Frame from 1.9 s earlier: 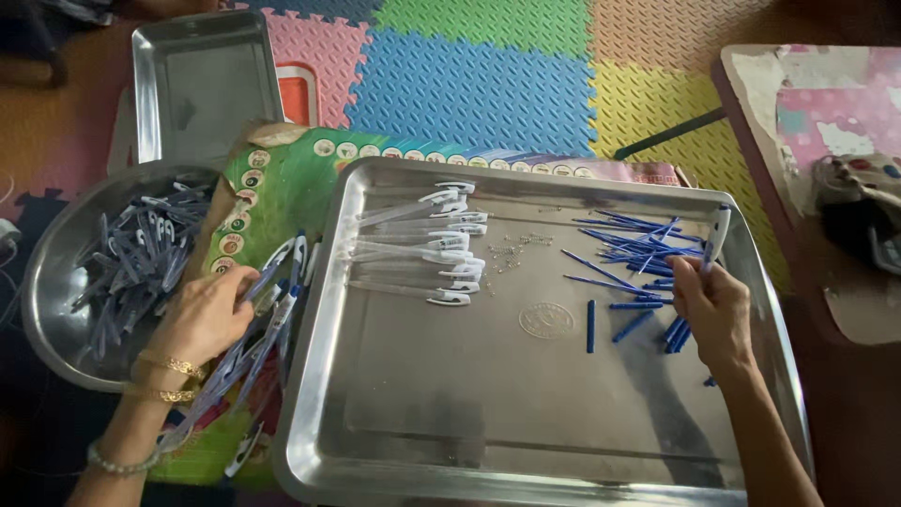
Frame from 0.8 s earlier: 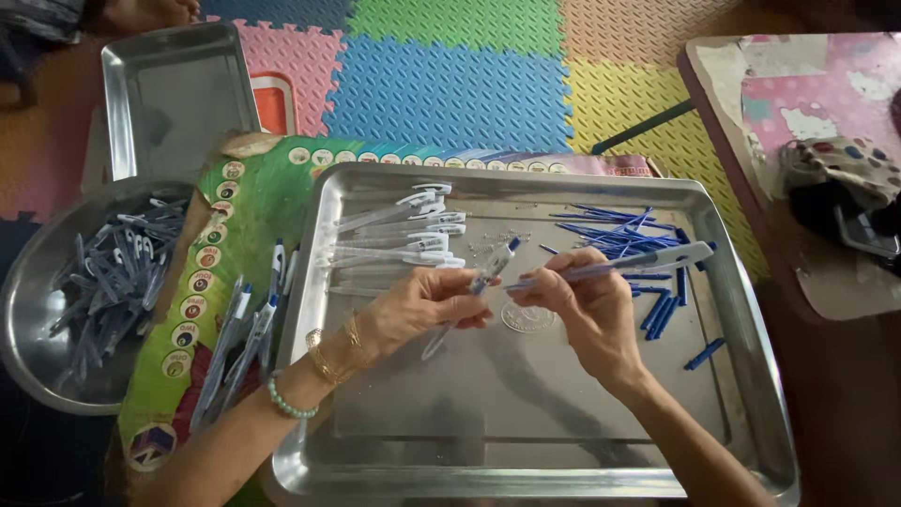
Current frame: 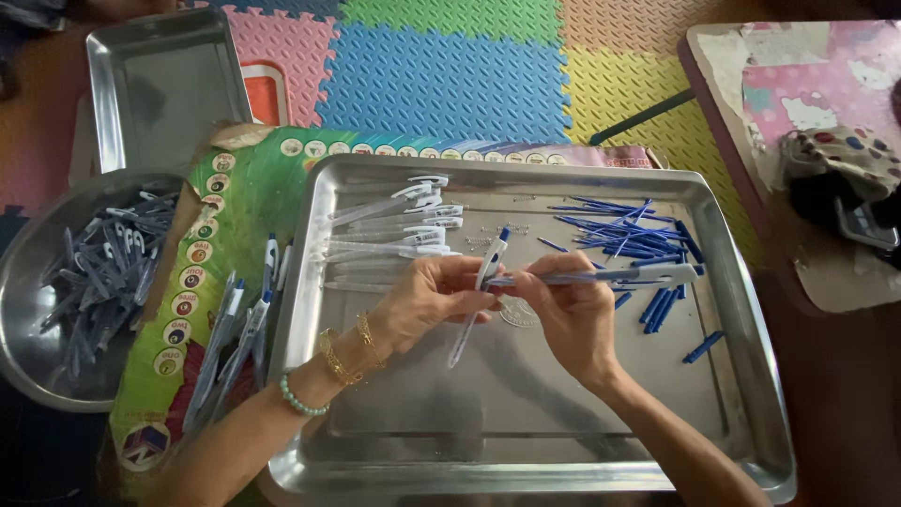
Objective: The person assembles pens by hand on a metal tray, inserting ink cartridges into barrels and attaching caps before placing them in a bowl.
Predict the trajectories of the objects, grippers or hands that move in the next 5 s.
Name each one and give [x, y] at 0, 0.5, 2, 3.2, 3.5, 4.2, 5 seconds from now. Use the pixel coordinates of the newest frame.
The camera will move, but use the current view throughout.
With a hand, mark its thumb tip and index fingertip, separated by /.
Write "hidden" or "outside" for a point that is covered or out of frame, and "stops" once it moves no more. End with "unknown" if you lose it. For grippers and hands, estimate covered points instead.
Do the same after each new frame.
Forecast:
blue and white pen with clip: [594, 277] [587, 286] [572, 226] [594, 269] [674, 248] [675, 243] [577, 288]
clear pen barrel with white clip: [477, 299] [481, 297] [543, 265] [421, 304] [393, 314] stops
clear pen barrel with white clip: hidden hidden hidden hidden hidden [231, 332] [439, 320]
thin blue ink cartridge: hidden hidden [583, 263] [540, 281] [580, 272] [580, 272] hidden
left hand: [500, 302]/[504, 266] [502, 303]/[499, 270] [512, 256]/[516, 258] [494, 292]/[491, 292] [448, 270]/[456, 242] [238, 342]/[232, 330] [442, 300]/[461, 272]
right hand: [520, 277]/[524, 270] [505, 281]/[518, 275] [560, 260]/[542, 248] [593, 280]/[602, 277] [666, 261]/[669, 252] [656, 262]/[649, 256] [502, 302]/[494, 288]

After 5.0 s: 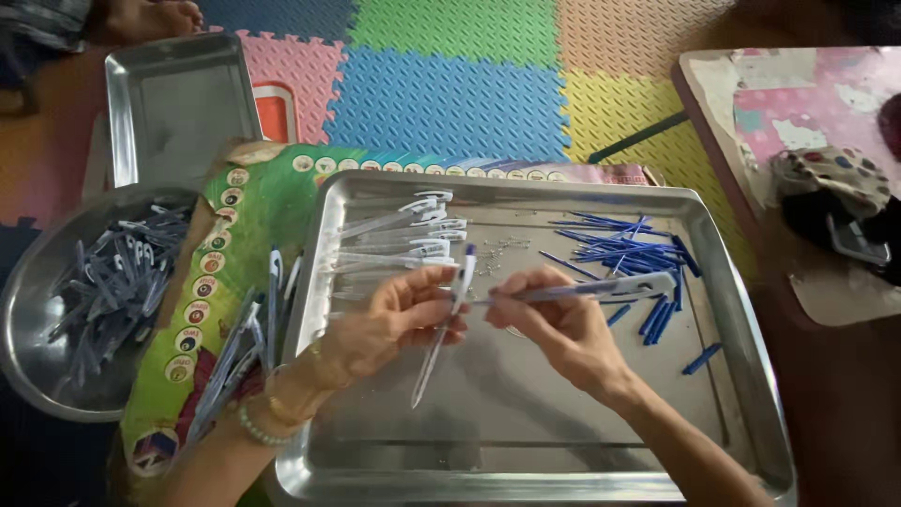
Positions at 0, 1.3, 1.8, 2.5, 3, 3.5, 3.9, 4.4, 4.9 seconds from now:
blue and white pen with clip: [577, 293] [567, 280] [593, 254] [675, 204] [710, 206] [683, 239] [682, 236] [621, 239] [481, 314]
clear pen barrel with white clip: [443, 327] [466, 313] [457, 320] [429, 274] [409, 257] [399, 263] [399, 263] [399, 263] hidden
clear pen barrel with white clip: hidden hidden hidden hidden hidden hidden [235, 372] [288, 320] [370, 319]
thin blue ink cartridge: hidden hidden hidden [543, 256] [533, 280] stops
left hand: [448, 305]/[466, 279] [473, 312]/[482, 281] [471, 318]/[483, 300] [429, 284]/[441, 277] [421, 267]/[428, 269] [284, 310]/[271, 269] [253, 343]/[246, 328] [288, 294]/[297, 253] [433, 268]/[442, 248]
right hand: [506, 306]/[499, 293] [488, 288]/[494, 281] [525, 269]/[514, 265] [645, 212]/[627, 245] [670, 225]/[661, 248] [671, 254]/[674, 249] [658, 253]/[657, 263] [595, 278]/[579, 278] [490, 348]/[489, 337]

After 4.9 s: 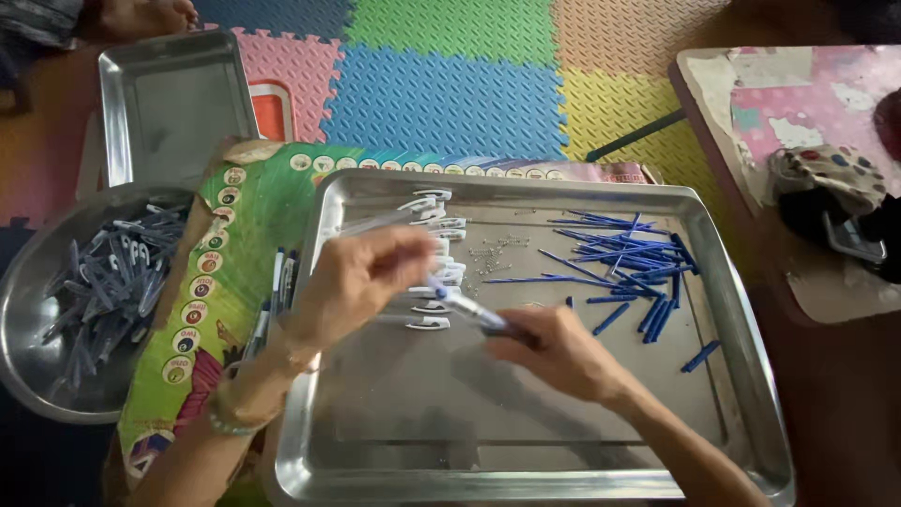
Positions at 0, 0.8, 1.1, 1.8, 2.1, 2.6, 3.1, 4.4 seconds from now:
blue and white pen with clip: [481, 315] [612, 273] [603, 295] [586, 317] [582, 330] [661, 203] [717, 204] [763, 257]
clear pen barrel with white clip: [371, 323] [479, 320] [481, 320] [480, 319] [478, 319] [462, 332] [432, 266] [413, 271]
thin blue ink cartridge: hidden hidden hidden hidden hidden [561, 269] [582, 263] [537, 291]
left hand: [433, 270]/[442, 249] [484, 326]/[500, 311] [492, 325]/[503, 302] [498, 316]/[501, 297] [496, 321]/[499, 301] [465, 337]/[475, 322] [456, 265]/[450, 275] [438, 283]/[444, 254]
right hand: [490, 350]/[489, 338] [567, 281]/[553, 287] [517, 300]/[523, 291] [509, 301]/[508, 300] [521, 307]/[516, 314] [624, 220]/[609, 243] [678, 219]/[662, 236] [730, 263]/[715, 258]

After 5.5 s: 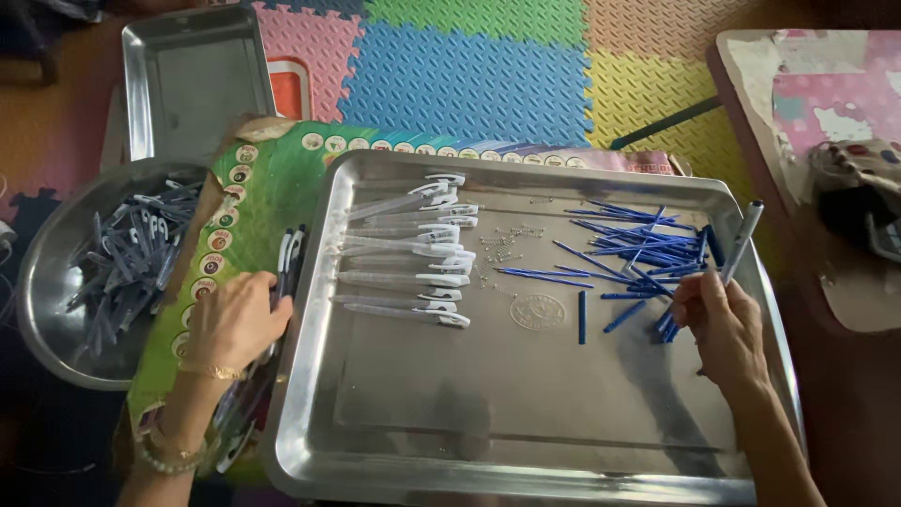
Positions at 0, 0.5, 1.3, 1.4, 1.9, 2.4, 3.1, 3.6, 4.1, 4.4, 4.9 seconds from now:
blue and white pen with clip: [736, 253] [758, 276] [607, 383] [600, 379] [588, 373] [588, 378] [593, 351] [574, 330] [634, 315] [580, 319] [753, 288]
clear pen barrel with white clip: [276, 293] [275, 278] [469, 406] [464, 400] [454, 401] [464, 399] [480, 375] [461, 359] [451, 394] [467, 418] [439, 396]
left hand: [288, 299]/[273, 283] [289, 310]/[287, 294] [469, 401]/[494, 358] [466, 395]/[493, 352] [460, 389]/[491, 354] [475, 398]/[495, 356] [478, 381]/[505, 341] [470, 365]/[478, 318] [464, 391]/[489, 356] [483, 413]/[520, 386] [444, 390]/[466, 365]
right hand: [707, 273]/[679, 292] [723, 297]/[680, 330] [526, 389]/[532, 378] [524, 386]/[531, 375] [514, 378]/[519, 366] [503, 381]/[515, 372] [517, 360]/[517, 352] [493, 345]/[501, 344] [543, 339]/[522, 316] [540, 364]/[515, 359] [696, 291]/[684, 321]

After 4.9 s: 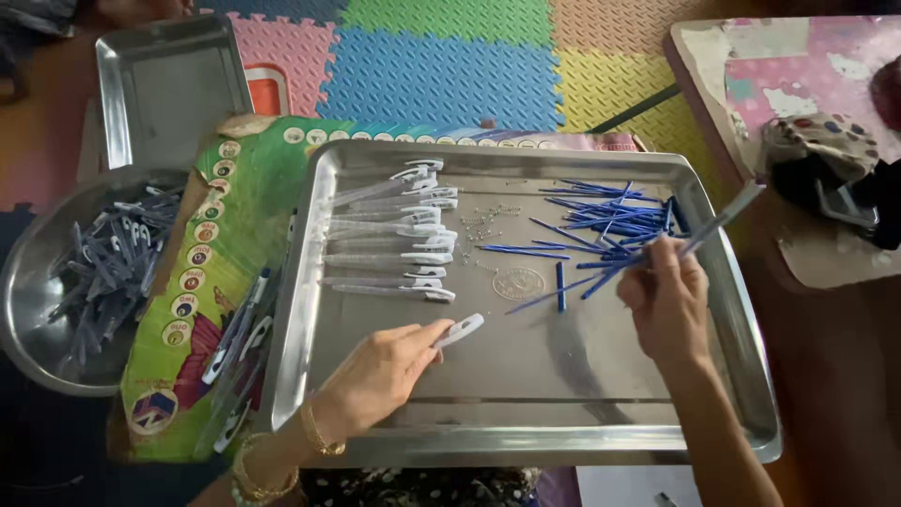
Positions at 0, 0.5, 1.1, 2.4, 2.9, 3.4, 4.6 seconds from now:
blue and white pen with clip: [708, 232] [707, 237] [689, 229] [762, 271] [731, 261] [761, 272] [571, 317]
clear pen barrel with white clip: [429, 349] [400, 292] [403, 264] [364, 258] stops
clear pen barrel with white clip: hidden hidden hidden [245, 320] [233, 310] [219, 307] [461, 332]
thin blue ink cartridge: [563, 290] [567, 300] [561, 279] [466, 227] stops
left hand: [435, 353]/[454, 329] [394, 296]/[421, 289] [404, 280]/[420, 265] [267, 389]/[255, 308] [221, 352]/[249, 299] [233, 316]/[231, 288] [467, 337]/[486, 310]
right hand: [659, 241]/[650, 270] [663, 248]/[649, 258] [642, 247]/[630, 259] [742, 287]/[740, 272] [717, 283]/[720, 271] [744, 278]/[739, 266] [499, 322]/[502, 310]

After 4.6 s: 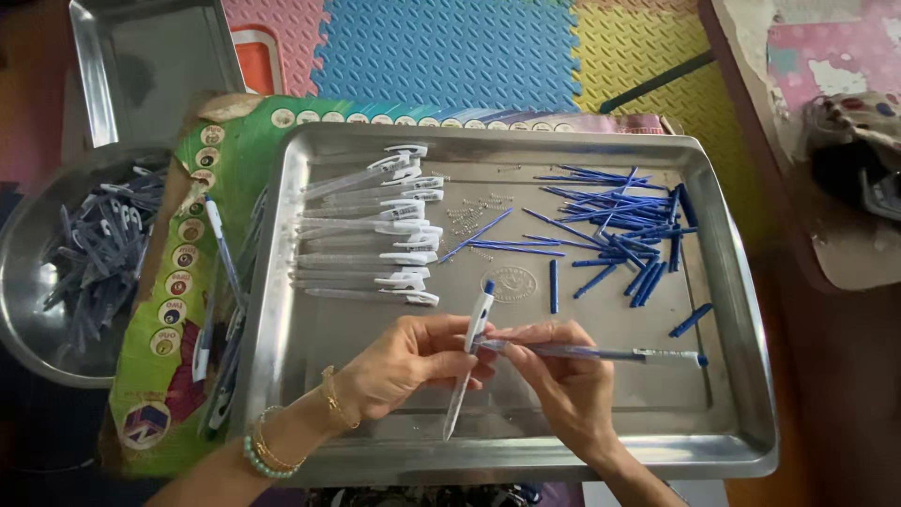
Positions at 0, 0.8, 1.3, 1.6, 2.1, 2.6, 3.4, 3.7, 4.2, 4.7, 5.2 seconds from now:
blue and white pen with clip: [594, 352] [588, 358] [568, 387] [578, 300] [740, 211] [755, 213] [754, 213] [741, 215] [756, 211] [578, 284] [659, 216]
clear pen barrel with white clip: [469, 359] [467, 355] [462, 351] [466, 382] [432, 268] [415, 232] [411, 243] [375, 260] [366, 262] [366, 262] hidden
thin blue ink cartridge: hidden hidden hidden hidden [600, 271] [598, 270] [592, 266] [581, 271] [536, 266] [523, 269] hidden
left hand: [475, 364]/[497, 332] [477, 354]/[497, 325] [477, 351]/[492, 323] [490, 381]/[514, 358] [454, 272]/[461, 271] [434, 239]/[439, 242] [422, 239]/[420, 251] [377, 284]/[388, 263] [502, 281]/[502, 278] [484, 277]/[470, 286] [431, 273]/[421, 280]
right hand: [512, 353]/[515, 340] [500, 348]/[510, 341] [530, 352]/[512, 338] [531, 320]/[526, 335] [704, 219]/[681, 257] [713, 215]/[684, 248] [704, 219]/[686, 253] [693, 228]/[675, 249] [693, 224]/[676, 238] [585, 281]/[577, 270] [644, 241]/[666, 258]

